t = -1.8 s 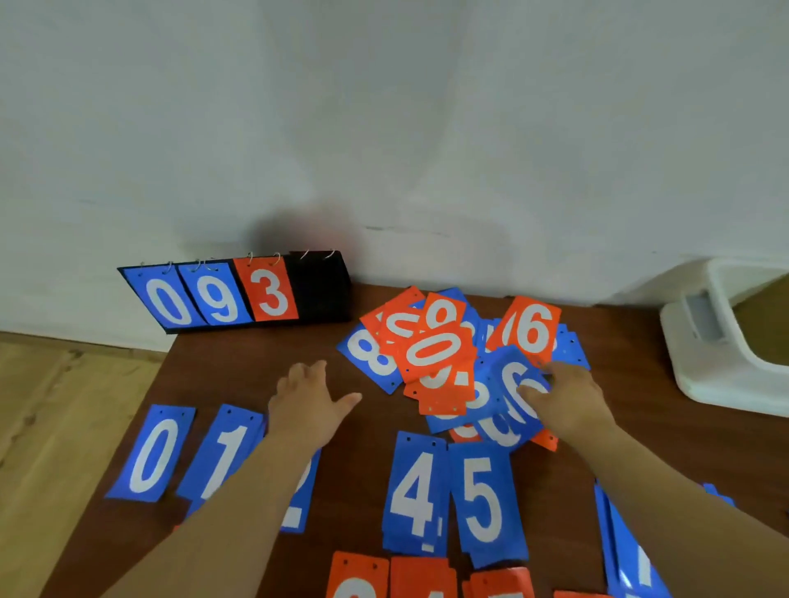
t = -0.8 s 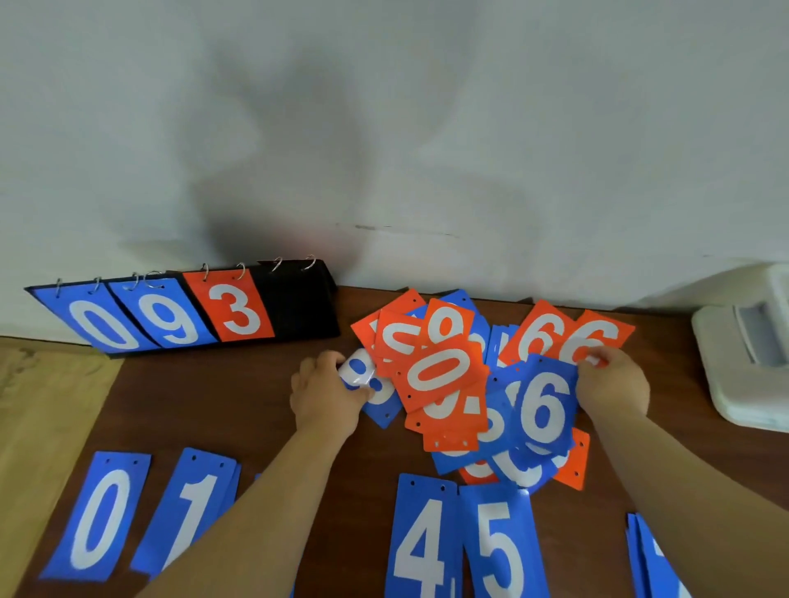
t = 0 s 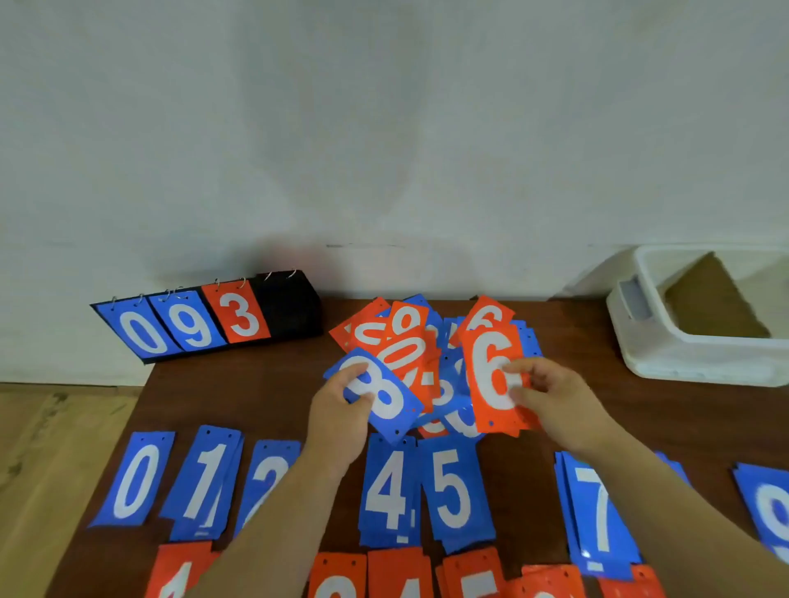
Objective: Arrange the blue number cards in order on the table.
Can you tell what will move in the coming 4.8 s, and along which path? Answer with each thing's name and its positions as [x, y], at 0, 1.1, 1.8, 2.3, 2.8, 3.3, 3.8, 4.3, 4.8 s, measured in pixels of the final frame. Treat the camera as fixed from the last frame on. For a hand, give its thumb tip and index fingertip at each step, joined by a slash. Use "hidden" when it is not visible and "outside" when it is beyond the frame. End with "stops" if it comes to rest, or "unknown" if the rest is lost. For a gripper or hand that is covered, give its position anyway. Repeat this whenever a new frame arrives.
blue 8 card: [376, 392] [739, 514] outside outside outside [719, 520] [673, 511] stops
red 9 card: [496, 374] outside outside outside outside [696, 577] [751, 587] outside outside
left hand: [364, 392]/[365, 366] [541, 596]/[546, 551] outside/[347, 554] outside outside [629, 570]/[642, 527] [684, 595]/[667, 543] outside [644, 548]/[626, 505]
right hand: [512, 390]/[503, 374] outside outside/[527, 554] outside/[473, 564] outside/[663, 591] [739, 520]/[735, 490] [732, 536]/[717, 503] outside outside/[786, 552]

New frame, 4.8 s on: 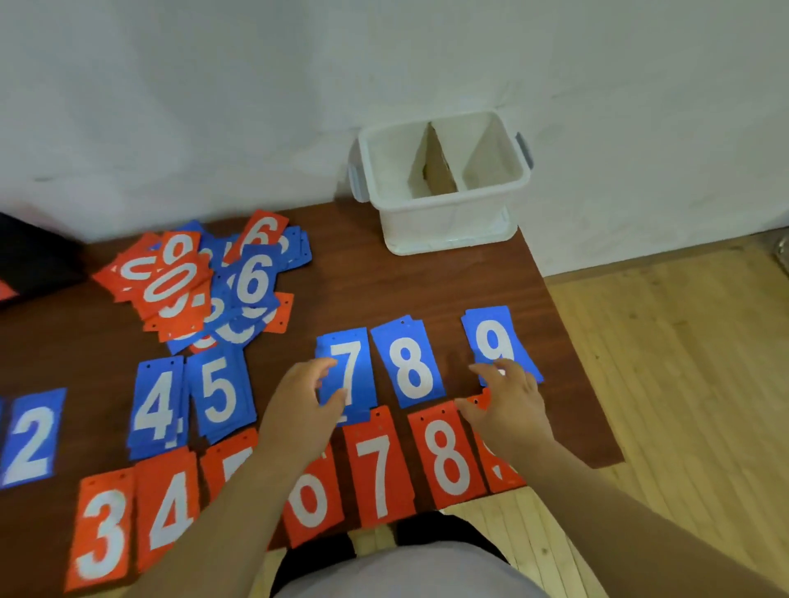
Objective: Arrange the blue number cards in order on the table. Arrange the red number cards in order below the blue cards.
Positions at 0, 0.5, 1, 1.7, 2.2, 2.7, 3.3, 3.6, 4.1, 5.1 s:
red 0 card: [170, 282] [170, 282] [169, 280] [138, 282] [154, 319] [269, 328] [96, 407] outside outside outside
blue 0 card: hidden hidden [292, 243] [328, 262] [345, 274] [371, 309] [189, 446] [16, 507] outside outside
left hand: [343, 389]/[336, 359] [128, 360]/[100, 331] [159, 288]/[132, 263] [151, 285]/[118, 248] [154, 317]/[157, 293] [261, 321]/[268, 292] [148, 434]/[118, 386] outside outside outside
right hand: [456, 400]/[473, 365] [277, 324]/[301, 294] [262, 255]/[300, 237] [330, 260]/[339, 244] [372, 268]/[375, 255] [431, 286]/[411, 277] [204, 381]/[182, 375] [11, 460]/outside outside outside

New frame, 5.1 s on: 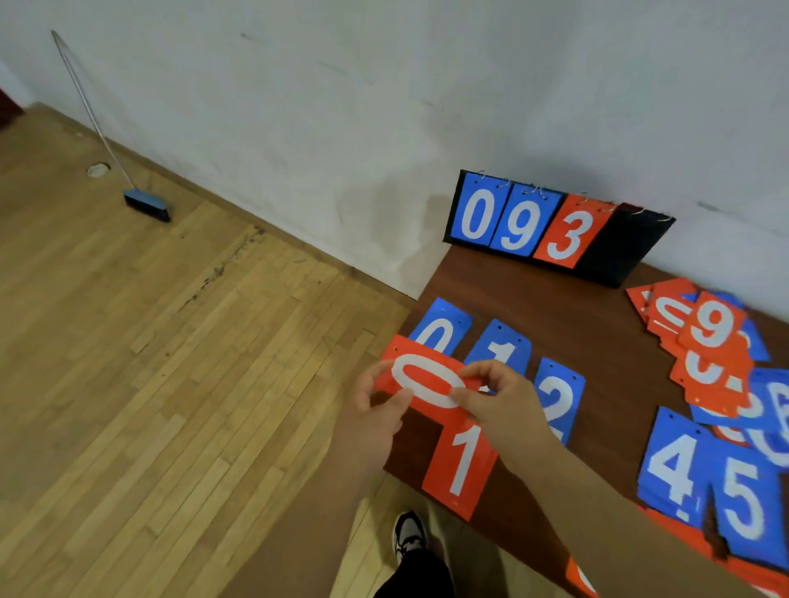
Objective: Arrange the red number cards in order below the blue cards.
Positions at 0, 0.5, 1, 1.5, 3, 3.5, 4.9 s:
red 0 card: [427, 380] [395, 421] [405, 420] [393, 423] stops
red 6 card: [713, 324] [713, 324] [713, 324] [713, 324] [713, 324] [711, 321] outside
left hand: [406, 383]/[396, 360] [384, 409]/[397, 389] [422, 411]/[407, 374] [582, 441]/[555, 378] [767, 369]/[721, 318] [728, 351]/[711, 302] outside
right hand: [452, 386]/[460, 376] [495, 434]/[497, 418] [522, 440]/[531, 405] [744, 496]/[788, 455] outside outside outside

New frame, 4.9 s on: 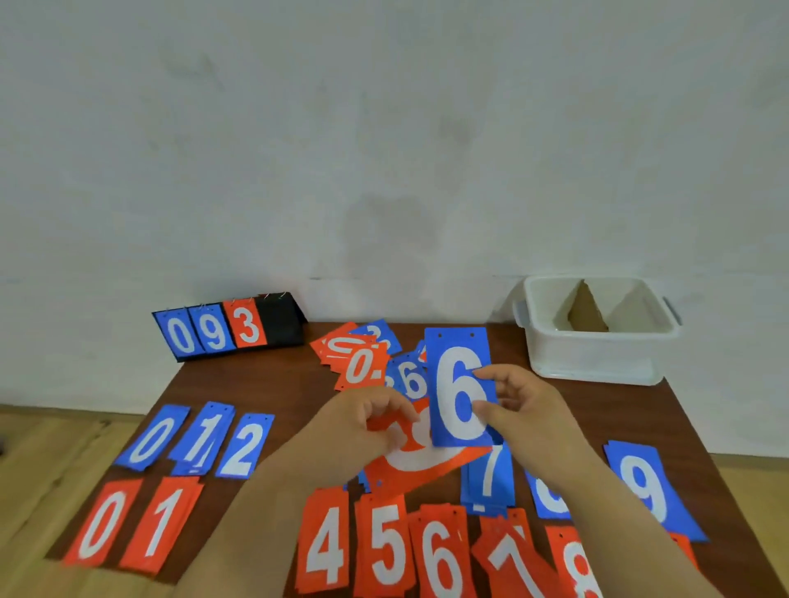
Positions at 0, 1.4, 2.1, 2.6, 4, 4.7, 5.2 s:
red 6 card: [413, 454] [286, 417] [368, 430] [324, 469] [441, 556] stops
blue 6 card: [460, 387] [360, 395] [456, 441] [428, 463] stops
left hand: [402, 430]/[418, 419] [268, 418]/[272, 398] [353, 425]/[360, 402] [311, 466]/[314, 446] [354, 457]/[335, 421] [330, 357]/[311, 341] [352, 352]/[350, 329]
right hand: [475, 402]/[472, 374] [367, 414]/[364, 391] [466, 454]/[465, 436] [441, 465]/[436, 450] [451, 453]/[473, 423] [423, 355]/[454, 347] [440, 350]/[465, 326]

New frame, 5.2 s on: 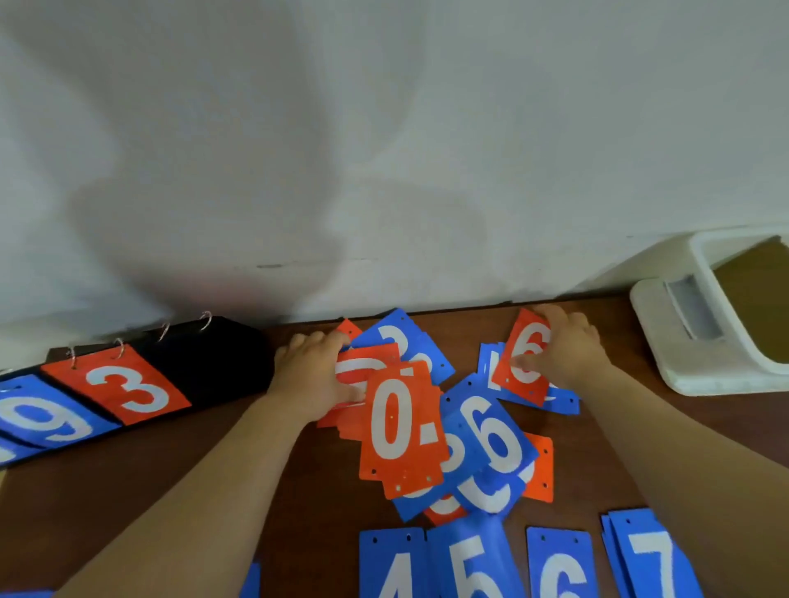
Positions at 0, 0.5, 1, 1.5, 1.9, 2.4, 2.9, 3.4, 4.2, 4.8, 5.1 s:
red 0 card: [359, 371] [341, 413] outside outside outside outside outside outside outside outside outside
red 9 card: [528, 355] [549, 371] outside outside outside outside outside outside stops
left hand: [367, 389]/[348, 338] [326, 401]/[321, 380] outside outside outside outside outside outside outside outside outside
right hand: [513, 360]/[543, 310] [600, 373]/[587, 357] outside outside outside outside outside outside outside outside outside

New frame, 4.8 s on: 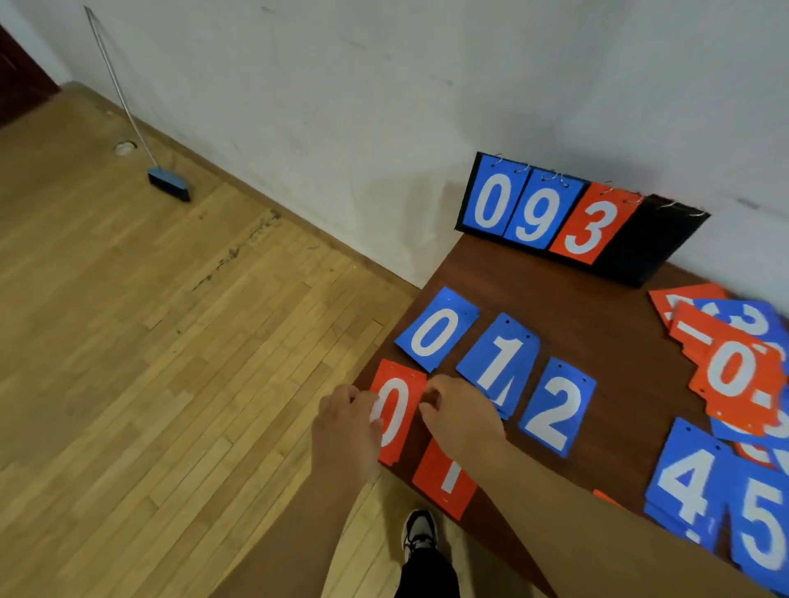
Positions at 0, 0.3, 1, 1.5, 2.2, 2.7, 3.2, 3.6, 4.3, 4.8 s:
red 0 card: [391, 411] [386, 394] stops
blue 3 card: [746, 319] [746, 319] [746, 319] [746, 319] [746, 319] [760, 324] [768, 326] outside outside outside
left hand: [382, 411]/[375, 393] [478, 392]/[459, 354] outside outside [767, 335]/[743, 296] [763, 336]/[767, 300] [770, 334]/[781, 302] outside outside outside
right hand: [419, 398]/[425, 389] [582, 402]/[584, 380] outside outside outside outside outside outside outside outside

